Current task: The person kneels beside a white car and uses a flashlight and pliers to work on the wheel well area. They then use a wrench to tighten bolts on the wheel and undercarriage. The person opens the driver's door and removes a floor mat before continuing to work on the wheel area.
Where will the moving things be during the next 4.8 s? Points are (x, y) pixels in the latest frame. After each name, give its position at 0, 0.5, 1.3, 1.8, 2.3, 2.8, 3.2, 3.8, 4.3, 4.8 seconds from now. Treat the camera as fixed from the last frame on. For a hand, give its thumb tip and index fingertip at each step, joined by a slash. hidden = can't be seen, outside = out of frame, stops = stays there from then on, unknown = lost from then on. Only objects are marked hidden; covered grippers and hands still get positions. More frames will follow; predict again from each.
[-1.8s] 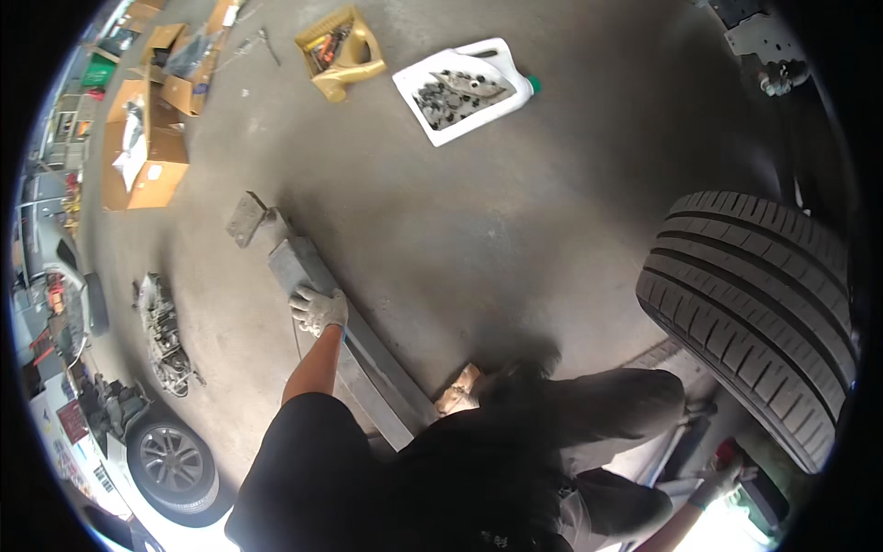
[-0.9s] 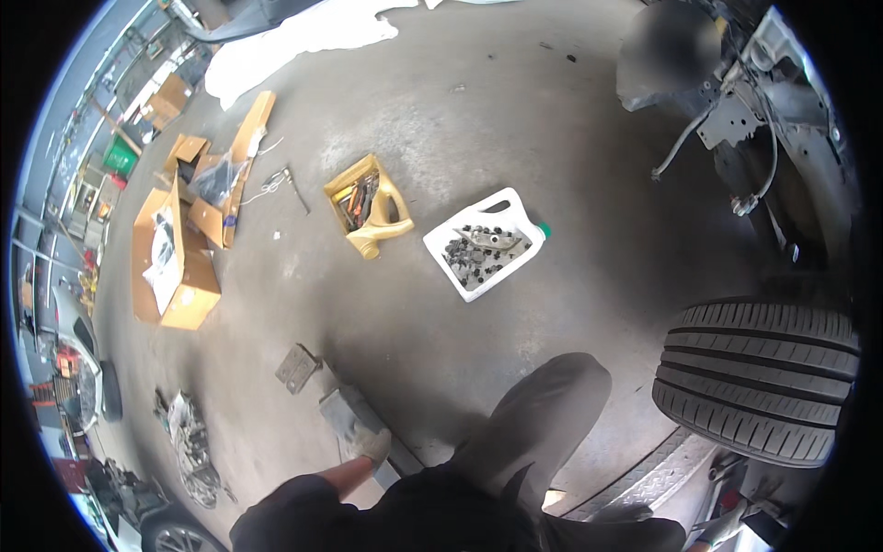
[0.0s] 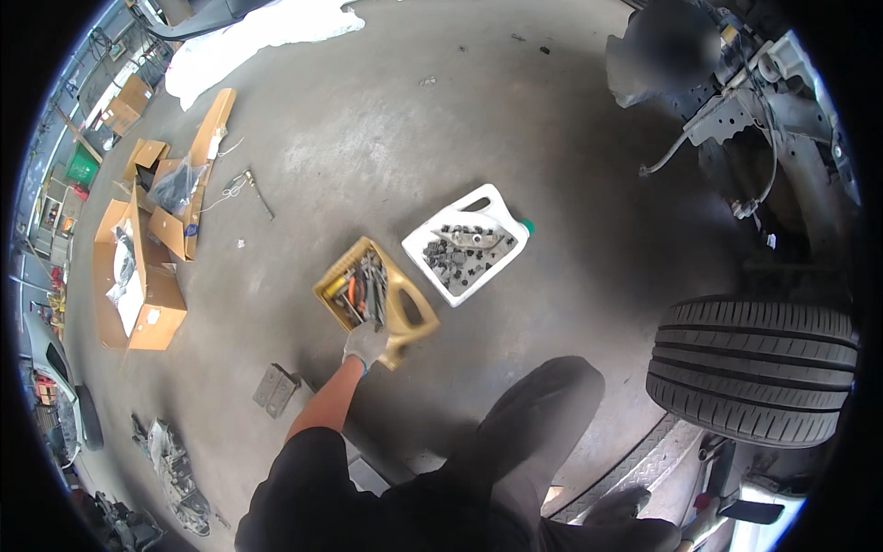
yellow cut-open jug of tools: (375, 299) (433, 362) stops
orange-handled pliers: (352, 293) (386, 360) (483, 382) (606, 398) (629, 444) (639, 443) (657, 439) (718, 448) (767, 453) (785, 436)
red and black work light: (740, 509) (742, 496) (727, 502) (741, 502) (741, 550) (668, 473) (668, 435) (667, 438) (671, 437) (674, 435)
left hand: (386, 327)/(374, 321) (390, 326)/(380, 325) (393, 316)/(390, 299) (605, 393)/(630, 381) (626, 428)/(645, 420) (640, 451)/(650, 440) (671, 460)/(673, 440) (731, 465)/(738, 446) (770, 453)/(766, 447) (794, 424)/(781, 432)
right hand: (720, 497)/(725, 495) (716, 488)/(725, 482) (702, 491)/(709, 492) (709, 518)/(723, 503) (722, 543)/(729, 542) (651, 491)/(656, 494) (660, 455)/(661, 452) (656, 457)/(664, 449) (737, 451)/(749, 436) (677, 441)/(680, 439)

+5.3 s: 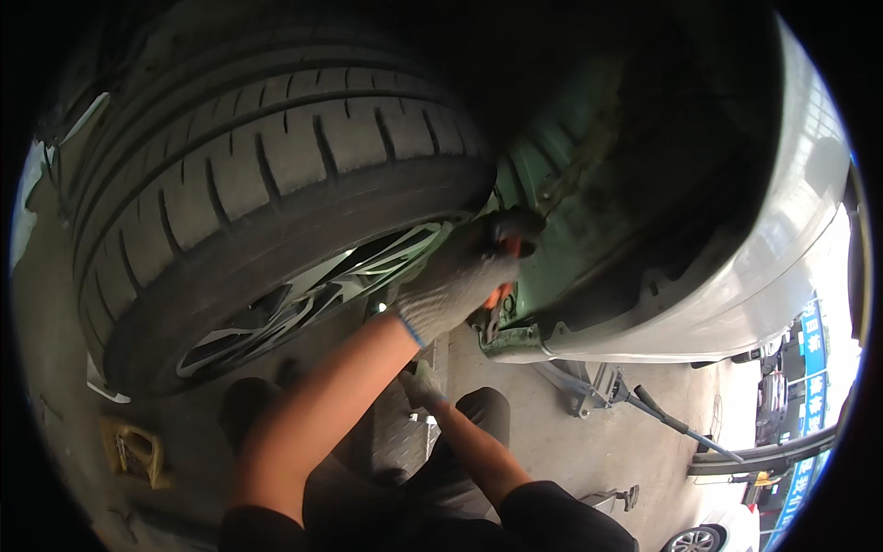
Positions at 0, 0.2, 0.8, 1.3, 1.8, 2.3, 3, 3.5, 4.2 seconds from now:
orange-handled pliers: (502, 283) (540, 265) (558, 258) (554, 273) (553, 275) (575, 283) (574, 287) (573, 299) (580, 299)
red and black work light: (404, 370) (429, 371) (466, 388) (500, 418) (496, 430) (492, 454) (501, 465) (498, 448) (499, 447)
left hand: (506, 273)/(524, 232) (553, 246)/(570, 202) (560, 245)/(577, 213) (555, 248)/(564, 241) (553, 256)/(566, 242) (565, 265)/(576, 256) (573, 269)/(593, 238) (591, 272)/(603, 280) (590, 272)/(607, 282)
right hand: (399, 370)/(410, 370) (421, 388)/(436, 366) (466, 411)/(475, 386) (485, 436)/(492, 410) (471, 444)/(488, 400) (475, 445)/(484, 410) (478, 451)/(491, 416) (472, 452)/(485, 412) (471, 449)/(485, 410)

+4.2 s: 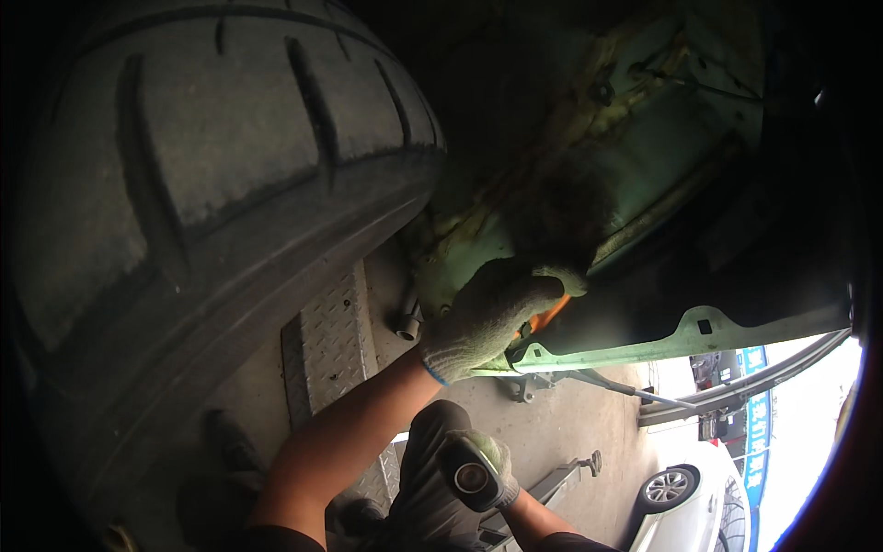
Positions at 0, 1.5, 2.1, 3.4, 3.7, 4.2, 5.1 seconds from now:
orange-handled pliers: (544, 313) hidden hidden (504, 309) (512, 318) hidden hidden
red and black work light: (472, 471) (398, 442) (307, 388) (337, 410) stops
flat metal pry tool: (402, 436) (402, 436) (402, 436) (402, 436) (402, 436) (383, 435) (592, 434)
left hand: (555, 283)/(570, 289) (586, 301)/(598, 274) (593, 293)/(597, 295) (561, 246)/(577, 236) (567, 249)/(582, 253) (527, 228)/(553, 218) (426, 182)/(505, 203)
right hand: (444, 480)/(446, 437) (415, 454)/(410, 432) (345, 412)/(347, 397) (429, 354)/(432, 336) (400, 406)/(403, 400) (355, 433)/(364, 434) (621, 460)/(609, 468)

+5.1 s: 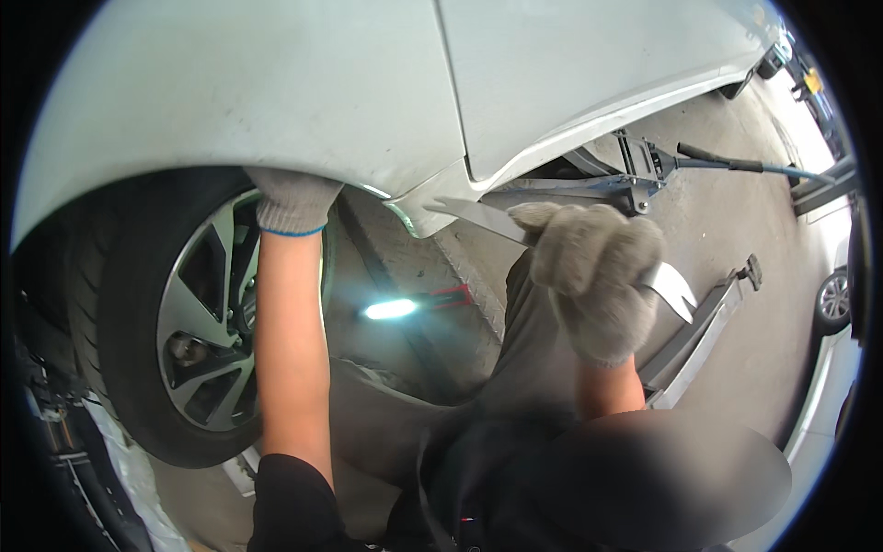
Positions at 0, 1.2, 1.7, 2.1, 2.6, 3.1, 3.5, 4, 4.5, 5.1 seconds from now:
orange-handled pliers: hidden hidden hidden hidden hidden (244, 189) (355, 235) (374, 234) (370, 242) (459, 335)
flat metal pry tool: (552, 241) (484, 222) (535, 215) (524, 228) (516, 157) (504, 174) (477, 169) (581, 169) (353, 154) hidden
left hand: (233, 136)/(283, 86) (228, 154)/(275, 98) (220, 153)/(268, 86) (213, 153)/(266, 81) (219, 145)/(270, 69) (280, 124)/(283, 100) (393, 239)/(388, 197) (415, 230)/(404, 195) (410, 241)/(402, 206) (463, 354)/(455, 352)
right hand: (587, 288)/(601, 303) (589, 303)/(559, 305) (681, 291)/(627, 303) (660, 268)/(612, 295) (627, 49)/(615, 145) (625, 51)/(625, 164) (644, 104)/(631, 190) (756, 183)/(732, 232) (490, 215)/(462, 187) (483, 219)/(461, 202)

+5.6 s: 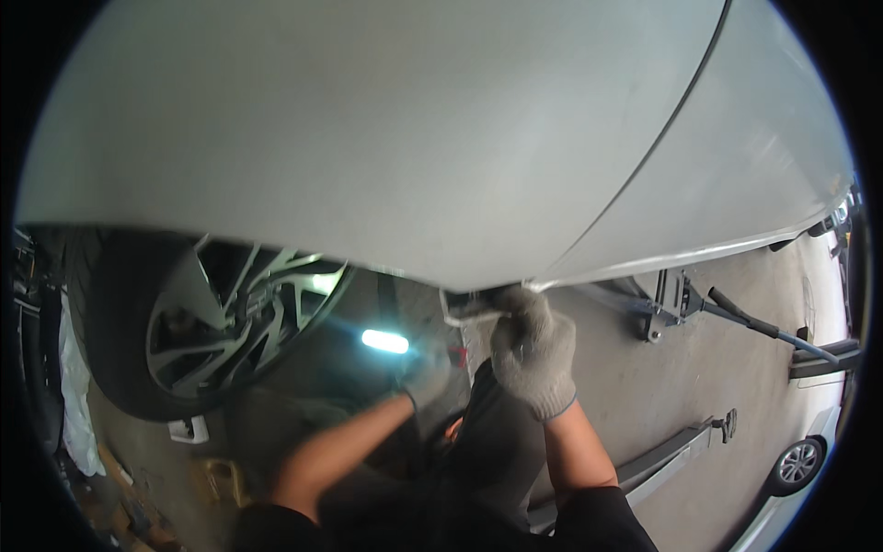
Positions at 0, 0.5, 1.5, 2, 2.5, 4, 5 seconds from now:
flat metal pry tool: hidden (529, 333) (538, 319) hidden hidden hidden (541, 412)
left hand: (445, 354)/(440, 355) (430, 298)/(441, 277) (454, 266)/(456, 253) (458, 269)/(458, 246) (459, 271)/(464, 244) (474, 295)/(473, 287) (469, 292)/(472, 287)
right hand: (511, 321)/(505, 298) (519, 314)/(514, 293) (517, 310)/(519, 275) (547, 308)/(539, 295) (544, 310)/(558, 297) (558, 311)/(579, 300) (542, 351)/(540, 325)

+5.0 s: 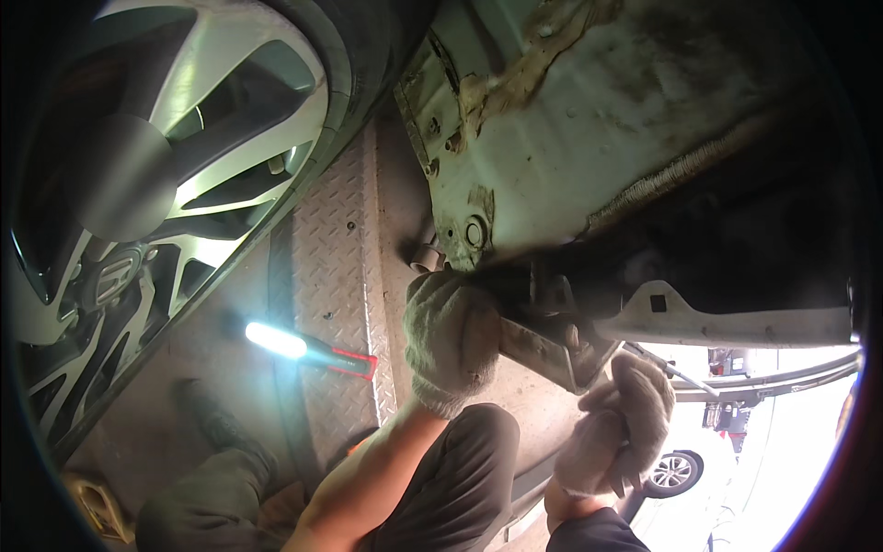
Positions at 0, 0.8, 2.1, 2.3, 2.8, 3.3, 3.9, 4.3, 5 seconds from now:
flat metal pry tool: (617, 462) (598, 447) (593, 432) hidden hidden hidden hidden (523, 391) hidden
left hand: (490, 312)/(486, 303) (500, 292)/(531, 259) (485, 283)/(488, 254) (491, 279)/(491, 250) (481, 282)/(497, 256) (488, 283)/(509, 259) (538, 291)/(542, 252) (483, 288)/(500, 274) (529, 322)/(514, 298)
right hand: (599, 396)/(607, 369) (566, 383)/(577, 341) (570, 388)/(572, 348) (572, 388)/(573, 350) (576, 379)/(577, 337) (569, 383)/(573, 349) (558, 378)/(567, 347) (529, 372)/(538, 336) (538, 354)/(543, 309)

